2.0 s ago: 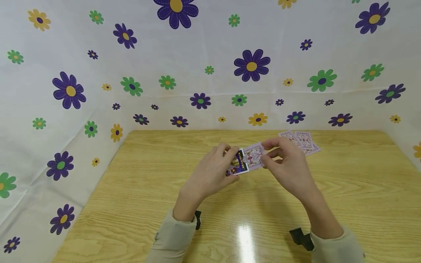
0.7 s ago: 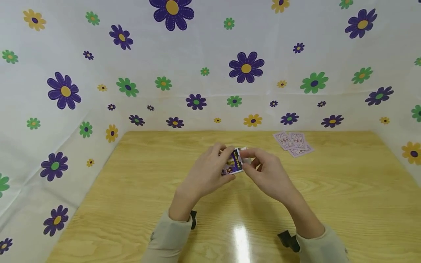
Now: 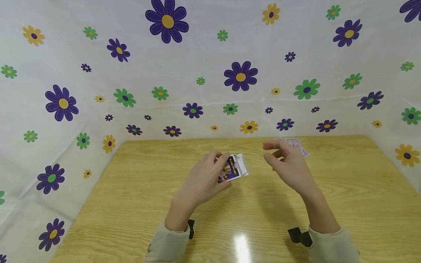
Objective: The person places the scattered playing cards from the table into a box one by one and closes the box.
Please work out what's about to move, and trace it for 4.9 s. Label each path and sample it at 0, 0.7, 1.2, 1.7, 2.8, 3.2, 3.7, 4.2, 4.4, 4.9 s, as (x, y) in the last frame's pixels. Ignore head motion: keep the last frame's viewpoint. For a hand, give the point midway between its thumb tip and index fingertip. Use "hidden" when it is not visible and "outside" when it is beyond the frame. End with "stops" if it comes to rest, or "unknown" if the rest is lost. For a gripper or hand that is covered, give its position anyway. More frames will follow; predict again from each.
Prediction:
pink-backed playing card: (281, 142) (281, 142) (276, 146) (280, 147) (281, 150) (280, 149) (287, 146) (280, 150) (278, 152) (273, 152)
right hand: (255, 150) (275, 153) (274, 156) (277, 155) (282, 149) (279, 146) (285, 144) (281, 150) (280, 153) (280, 149)

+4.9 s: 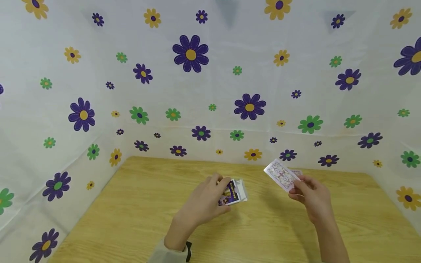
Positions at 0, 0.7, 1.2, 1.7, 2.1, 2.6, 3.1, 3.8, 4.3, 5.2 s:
pink-backed playing card: (282, 177) (267, 185) (262, 188) (261, 190) (261, 190) (260, 191) (261, 191) (255, 191) (249, 193) (246, 194)
right hand: (284, 175) (269, 175) (263, 176) (261, 176) (261, 176) (261, 177) (261, 177) (258, 181) (250, 185) (242, 187)

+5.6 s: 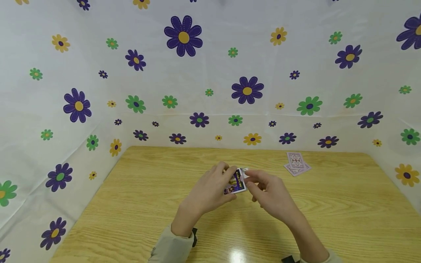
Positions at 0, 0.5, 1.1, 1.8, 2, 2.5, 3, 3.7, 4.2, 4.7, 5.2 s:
right hand: (236, 175) (234, 177) (235, 178) (248, 170) (255, 167) (264, 162) (269, 162) (280, 162) (281, 170) (287, 171) (289, 171)

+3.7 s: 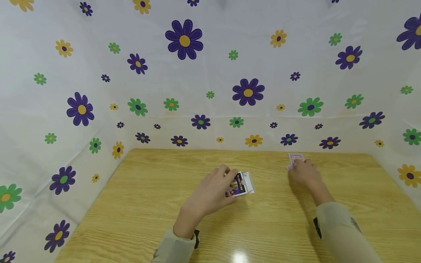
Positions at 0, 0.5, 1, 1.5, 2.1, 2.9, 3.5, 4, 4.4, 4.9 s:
pink-backed playing card: (297, 160) (295, 165) (296, 166) (296, 168) (295, 168) (289, 171) (289, 169) (279, 174) (272, 177) (267, 179)
right hand: (281, 163) (283, 171) (289, 172) (291, 172) (288, 172) (288, 163) (287, 158) (279, 162) (272, 164) (268, 167)

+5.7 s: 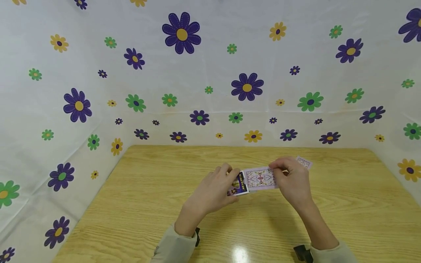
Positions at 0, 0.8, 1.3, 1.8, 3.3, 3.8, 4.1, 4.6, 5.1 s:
pink-backed playing card: (261, 179) (258, 181) (255, 181) (251, 182) (249, 181) hidden hidden hidden hidden
right hand: (262, 166) (259, 167) (253, 168) (248, 171) (239, 175) (242, 173) (249, 168) (267, 162) (284, 160)

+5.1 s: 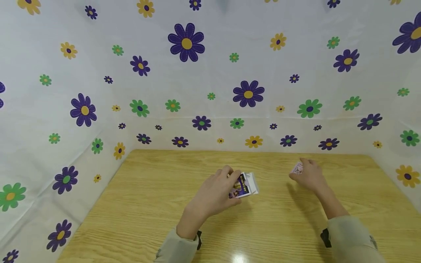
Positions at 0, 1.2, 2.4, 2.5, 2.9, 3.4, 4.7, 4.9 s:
pink-backed playing card: (299, 169) (295, 171) (294, 175) (294, 175) (290, 180) (285, 172) (270, 176) (269, 179)
right hand: (284, 165) (292, 173) (289, 176) (289, 176) (287, 174) (282, 165) (270, 166) (268, 168)

